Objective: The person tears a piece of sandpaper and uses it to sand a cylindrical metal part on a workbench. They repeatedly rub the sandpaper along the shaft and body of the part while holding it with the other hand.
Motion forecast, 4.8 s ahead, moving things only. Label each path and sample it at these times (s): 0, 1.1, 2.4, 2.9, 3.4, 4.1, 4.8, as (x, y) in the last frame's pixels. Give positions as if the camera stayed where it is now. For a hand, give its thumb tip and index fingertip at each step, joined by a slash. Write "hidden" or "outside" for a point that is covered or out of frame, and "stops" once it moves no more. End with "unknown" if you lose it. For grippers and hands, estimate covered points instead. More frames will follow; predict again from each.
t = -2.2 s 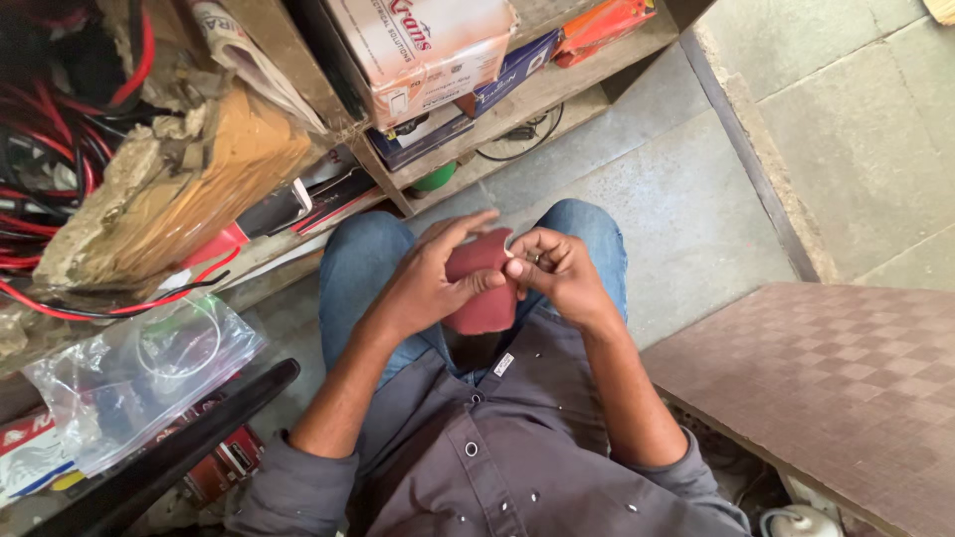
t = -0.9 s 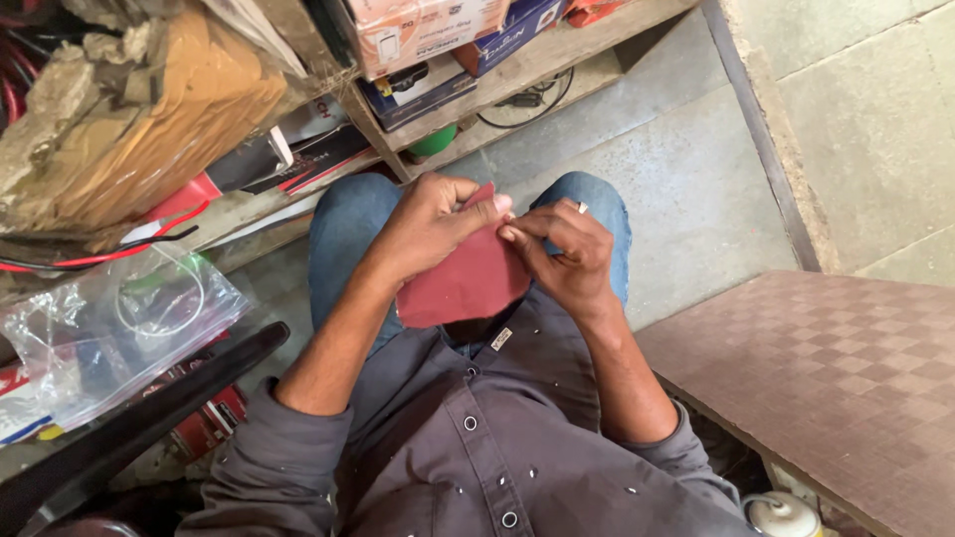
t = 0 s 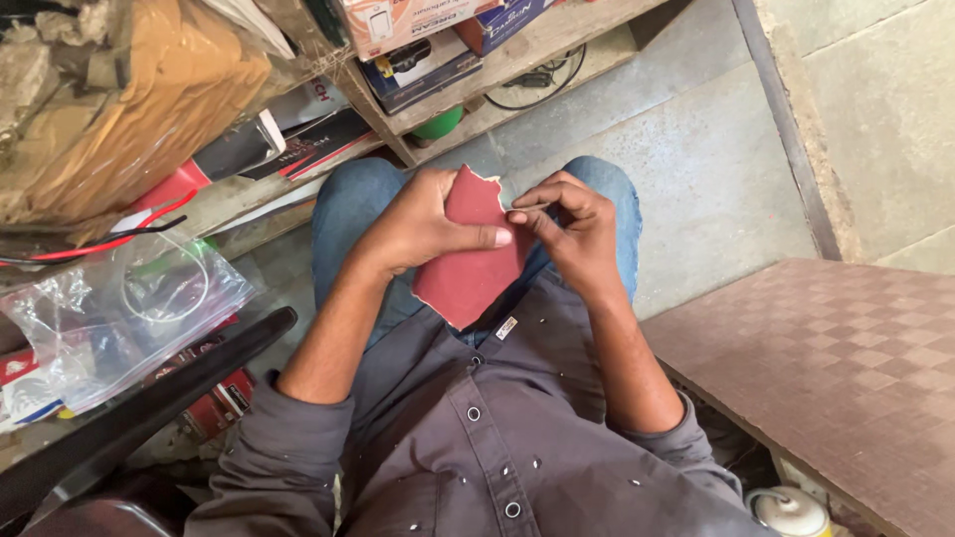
large red sandpaper sheet: (472, 254) (669, 147) hidden hidden hidden hidden hidden
small red sandpaper strip with tan backing: hidden (700, 174) (569, 171) (517, 267) outside hidden hidden
left hand: (502, 241)/(491, 212) (422, 247)/(405, 210) unknown
right hand: (522, 208)/(520, 203) (693, 147)/(698, 144) (558, 163)/(558, 159) (493, 250)/(488, 231) outside/(631, 488) unknown

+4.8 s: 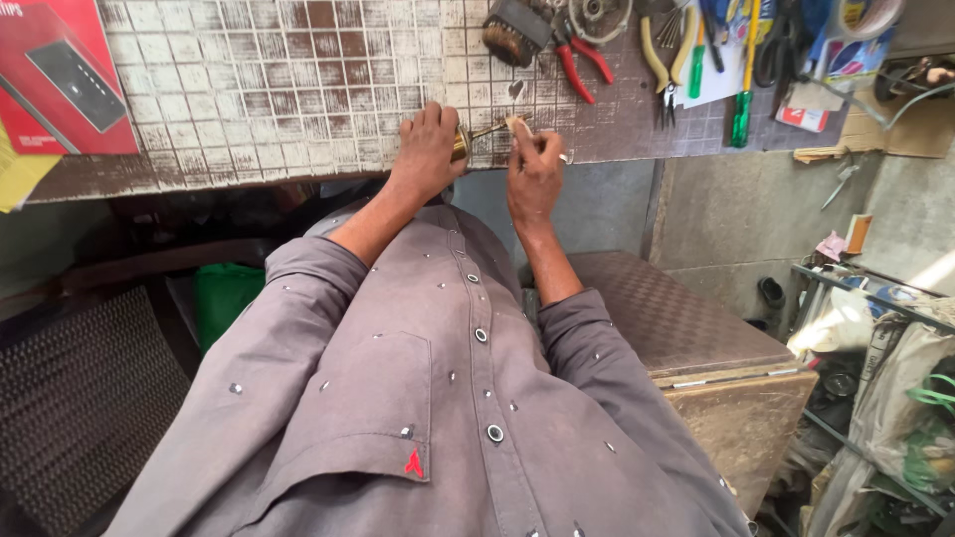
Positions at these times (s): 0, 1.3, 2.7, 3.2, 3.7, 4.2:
small red sandpaper strip with tan backing: (519, 130) (491, 141) (489, 160) (512, 146) (523, 141) (515, 141)
left hand: (476, 148)/(464, 102) (477, 147)/(465, 104) (477, 158)/(479, 113) (488, 170)/(472, 118) (477, 164)/(468, 116) (488, 162)/(463, 99)
right hand: (499, 102)/(502, 58) (482, 119)/(463, 73) (485, 139)/(468, 98) (491, 137)/(477, 98) (499, 133)/(487, 94) (493, 129)/(484, 93)

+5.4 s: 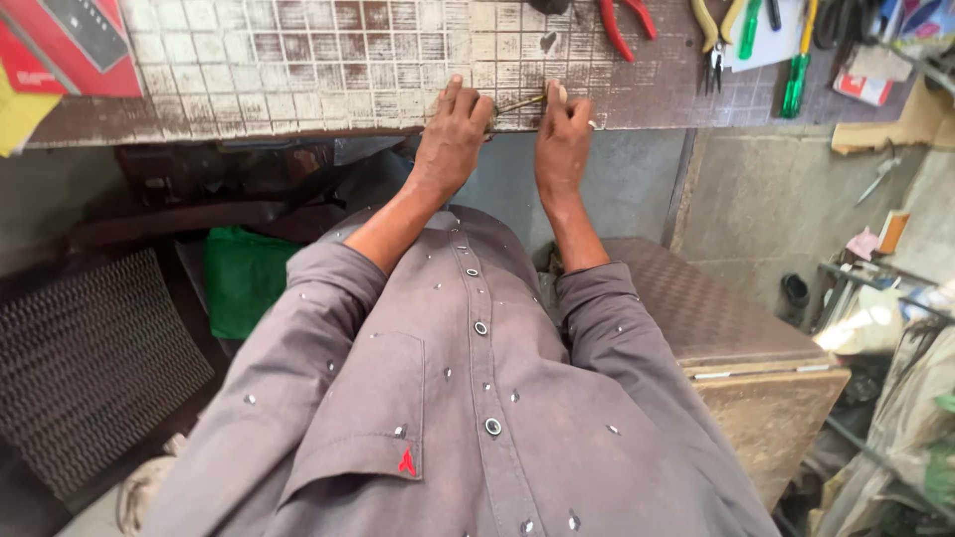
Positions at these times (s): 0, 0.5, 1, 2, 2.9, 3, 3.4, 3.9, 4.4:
small red sandpaper strip with tan backing: (554, 92) (536, 97) (521, 99) (523, 87) (536, 81) (516, 101) (555, 69) (563, 74) (574, 100)
brass-coloured motor rotor with steel shaft: (485, 116) (485, 117) (475, 108) (466, 101) (465, 95) (465, 92) (465, 86) (456, 94) (437, 107)
left hand: (487, 118)/(498, 85) (486, 111)/(499, 83) (498, 124)/(489, 81) (490, 113)/(479, 59) (496, 103)/(486, 49) (493, 104)/(489, 52) (482, 107)/(486, 47) (464, 117)/(463, 58) (437, 136)/(444, 76)
right hand: (528, 78)/(523, 38) (516, 83)/(511, 37) (515, 87)/(506, 42) (514, 66)/(513, 18) (508, 75)/(501, 45) (502, 80)/(501, 57) (550, 63)/(560, 28) (557, 77)/(564, 60) (569, 102)/(576, 94)

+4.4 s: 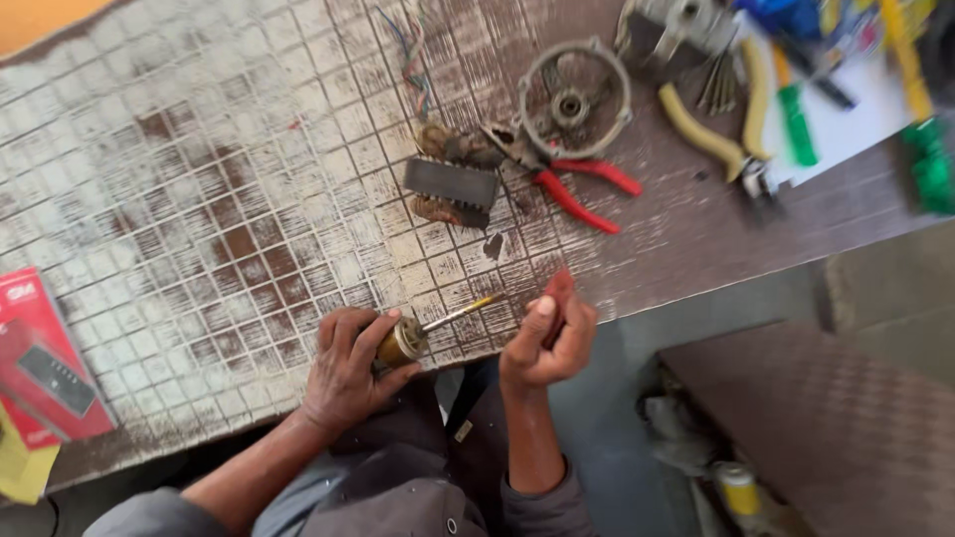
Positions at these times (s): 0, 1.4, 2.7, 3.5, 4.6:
small red sandpaper strip with tan backing: (558, 294) (399, 379) (419, 376) (460, 380) (421, 416)
brass-coloured motor rotor with steel shaft: (400, 342) (347, 351) (366, 358) (364, 357) (372, 351)
left hand: (414, 368)/(394, 312) (359, 378)/(350, 330) (373, 388)/(373, 337) (370, 374)/(367, 346) (379, 354)/(384, 354)
right hand: (550, 301)/(560, 284) (391, 381)/(393, 346) (419, 367)/(419, 354) (454, 363)/(449, 348) (413, 393)/(422, 374)

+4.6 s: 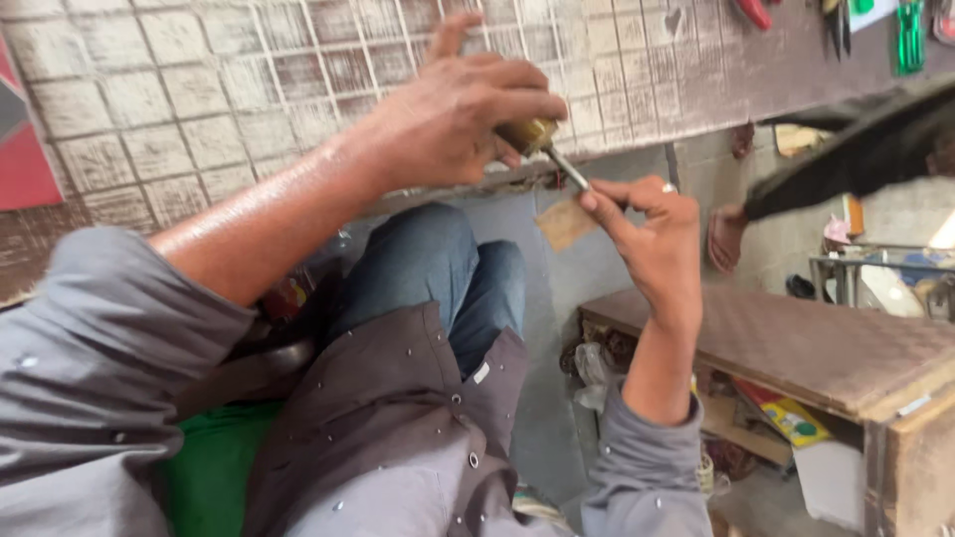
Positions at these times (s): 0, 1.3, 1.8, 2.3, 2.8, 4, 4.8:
small red sandpaper strip with tan backing: (567, 221) (559, 236) (547, 191) (555, 203) (560, 201) (545, 195) (575, 226)
left hand: (518, 145)/(565, 116) (503, 153)/(555, 123) (489, 142)/(546, 122) (495, 156)/(548, 119) (495, 156)/(549, 119) (488, 164)/(541, 125) (494, 167)/(546, 127)
right hand: (571, 185)/(579, 163) (563, 190)/(567, 191) (554, 184)/(568, 170) (559, 189)/(575, 168) (558, 190)/(572, 175) (547, 191)/(561, 173) (560, 198)/(570, 180)

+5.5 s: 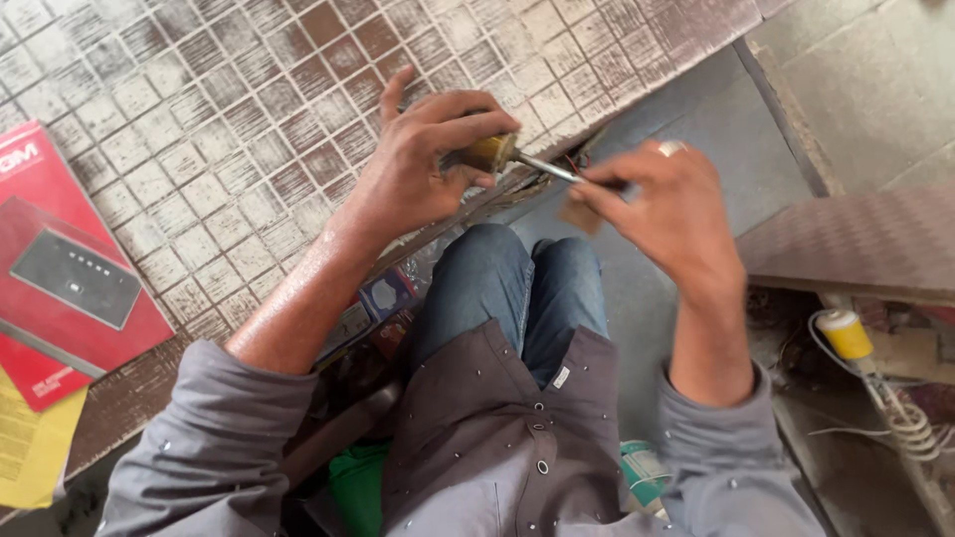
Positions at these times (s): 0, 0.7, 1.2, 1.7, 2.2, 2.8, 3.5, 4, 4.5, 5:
small red sandpaper strip with tan backing: (583, 212) (564, 223) (525, 205) (579, 184) (600, 212) (623, 244) (608, 179) (621, 231) (626, 201) (605, 102)
brass-coloured motor rotor with steel shaft: (489, 148) (491, 152) (481, 153) (490, 154) (489, 152) (491, 139) (495, 151) (486, 147) (502, 170) (496, 166)
left hand: (486, 185)/(515, 137) (485, 178)/(517, 146) (507, 188)/(505, 132) (514, 174)/(505, 122) (514, 171)/(506, 127) (515, 178)/(507, 111) (518, 185)/(495, 116) (514, 182)/(489, 116) (513, 201)/(489, 129) (515, 188)/(476, 145)
right hand: (561, 190)/(570, 172) (542, 186)/(550, 190) (526, 181)/(538, 167) (543, 188)/(557, 177) (527, 189)/(542, 172) (660, 232)/(662, 215) (625, 165)/(643, 153) (650, 137)/(645, 147) (628, 161)/(625, 150) (600, 109)/(611, 101)

